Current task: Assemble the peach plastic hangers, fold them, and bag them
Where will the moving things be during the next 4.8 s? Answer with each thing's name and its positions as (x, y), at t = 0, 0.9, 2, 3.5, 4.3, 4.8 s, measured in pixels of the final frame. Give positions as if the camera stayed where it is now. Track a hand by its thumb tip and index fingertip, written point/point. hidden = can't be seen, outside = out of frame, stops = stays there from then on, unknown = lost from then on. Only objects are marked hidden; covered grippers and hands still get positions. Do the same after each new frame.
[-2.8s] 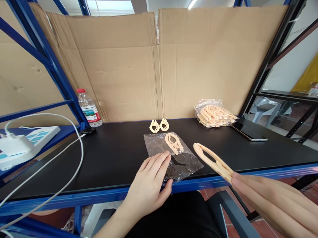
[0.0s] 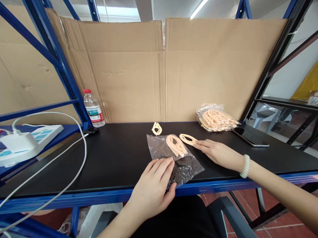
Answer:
clear plastic bag: (176, 159) (173, 155) (170, 150) (166, 151) (168, 157) (170, 156)
folded peach plastic hanger: (189, 140) hidden (172, 159) (159, 151) (152, 147) (152, 147)
left hand: (173, 182)/(177, 163) (166, 173)/(172, 155) (159, 164)/(167, 150) (155, 174)/(159, 156) (156, 176)/(159, 156) (156, 177)/(160, 157)

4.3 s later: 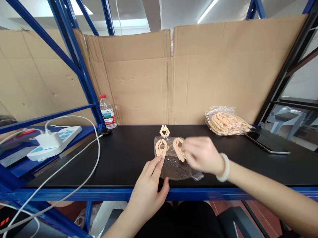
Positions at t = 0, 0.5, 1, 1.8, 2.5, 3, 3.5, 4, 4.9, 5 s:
clear plastic bag: (176, 159) (178, 158) (177, 160) (176, 156) (171, 154) (168, 152) (168, 156) (175, 158) (173, 154) (172, 154)
folded peach plastic hanger: (164, 131) (164, 131) (182, 135) (183, 170) (165, 155) (160, 151) stops
left hand: (165, 178)/(167, 158) (165, 179)/(168, 159) (170, 188)/(173, 172) (167, 180)/(173, 159) (165, 179)/(170, 158) (164, 180)/(168, 157) (165, 180)/(170, 161) (158, 181)/(164, 169) (154, 164)/(154, 162) (153, 164)/(154, 158)
right hand: (184, 147)/(182, 154) (169, 128)/(161, 126) (189, 134)/(188, 135) (202, 186)/(190, 177) (171, 167)/(167, 160) (166, 165)/(165, 164) (166, 156)/(168, 156) (189, 164)/(187, 151) (190, 150)/(191, 150) (189, 150)/(190, 146)

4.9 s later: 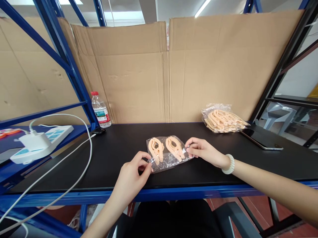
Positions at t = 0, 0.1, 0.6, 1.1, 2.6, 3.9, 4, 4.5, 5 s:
clear plastic bag: (169, 153) (169, 153) (169, 154) (167, 153) (170, 153) (170, 148) (170, 148) (176, 157) (178, 159)
folded peach plastic hanger: (175, 148) (175, 148) (174, 148) (173, 148) (173, 147) (173, 146) (173, 146) (179, 149) (184, 151)
folded peach plastic hanger: (157, 150) (157, 150) (156, 150) (156, 150) (158, 151) (161, 147) (161, 147) (168, 158) (172, 159)
left hand: (150, 164)/(150, 162) (149, 164)/(150, 157) (150, 167)/(155, 169) (152, 180)/(156, 172) (148, 151)/(161, 146) (155, 151)/(161, 148) (156, 152)/(161, 149) (166, 151)/(172, 144) (175, 172)/(187, 147)
right hand: (186, 149)/(188, 149) (186, 149)/(187, 145) (187, 152)/(182, 154) (191, 167)/(182, 153) (188, 141)/(175, 139) (177, 146)/(170, 144) (178, 146)/(171, 145) (194, 131)/(184, 129) (195, 128)/(190, 128)

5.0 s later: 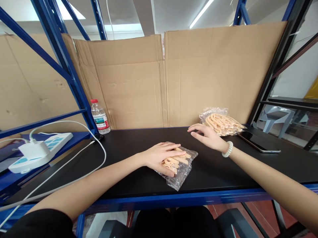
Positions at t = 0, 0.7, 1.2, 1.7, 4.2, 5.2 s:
clear plastic bag: (176, 165) (138, 136) (135, 136) (136, 136) (137, 130) (137, 130)
folded peach plastic hanger: (182, 157) hidden hidden hidden (141, 133) (141, 133)
folded peach plastic hanger: (170, 165) hidden hidden (138, 136) (129, 133) (129, 133)
clear plastic hanger bag: hidden hidden hidden hidden (221, 119) (174, 143)
bunch of folded peach hangers: hidden hidden hidden hidden (222, 121) (172, 145)
left hand: (174, 178)/(185, 152) (149, 134)/(139, 128) (144, 126)/(130, 126) (140, 145)/(142, 134) (218, 118)/(214, 120) (165, 150)/(169, 136)
right hand: (192, 133)/(187, 133) (188, 135)/(184, 136) (188, 141)/(184, 141) (188, 140)/(184, 141) (225, 115)/(233, 112) (185, 129)/(184, 129)

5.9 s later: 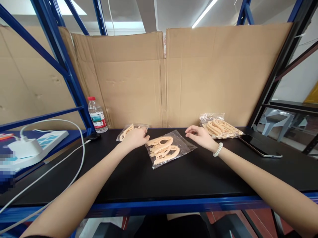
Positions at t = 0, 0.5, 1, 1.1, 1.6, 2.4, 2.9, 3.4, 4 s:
clear plastic hanger bag: (169, 148) (171, 148) (171, 147) (171, 147) (170, 147) (174, 136) (169, 130) (160, 127) (152, 126)
bunch of folded peach hangers: (163, 149) (165, 148) (165, 147) (165, 148) (165, 147) (175, 135) (173, 135) (169, 139) (168, 145)
left hand: (148, 138)/(148, 135) (154, 142)/(151, 145) unknown
right hand: (187, 135)/(187, 134) (183, 140)/(185, 136) (183, 140)/(183, 136) (183, 140)/(183, 136) (183, 140)/(183, 135) (187, 135)/(187, 133) (179, 138)/(179, 132) (178, 142)/(177, 134) (178, 142)/(177, 137)

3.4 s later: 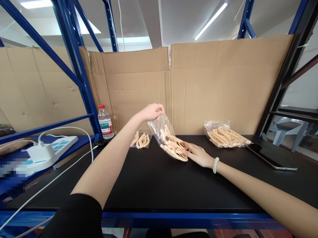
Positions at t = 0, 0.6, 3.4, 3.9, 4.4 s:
clear plastic hanger bag: (165, 134) (157, 133) (139, 136) stops
bunch of folded peach hangers: (174, 147) (173, 153) (176, 141) stops
folded peach plastic hanger: hidden hidden (179, 136) (179, 136) (182, 127)
left hand: (163, 115)/(163, 116) (163, 112)/(162, 115) (179, 146)/(180, 141) (175, 134)/(176, 136) (168, 126)/(171, 125)

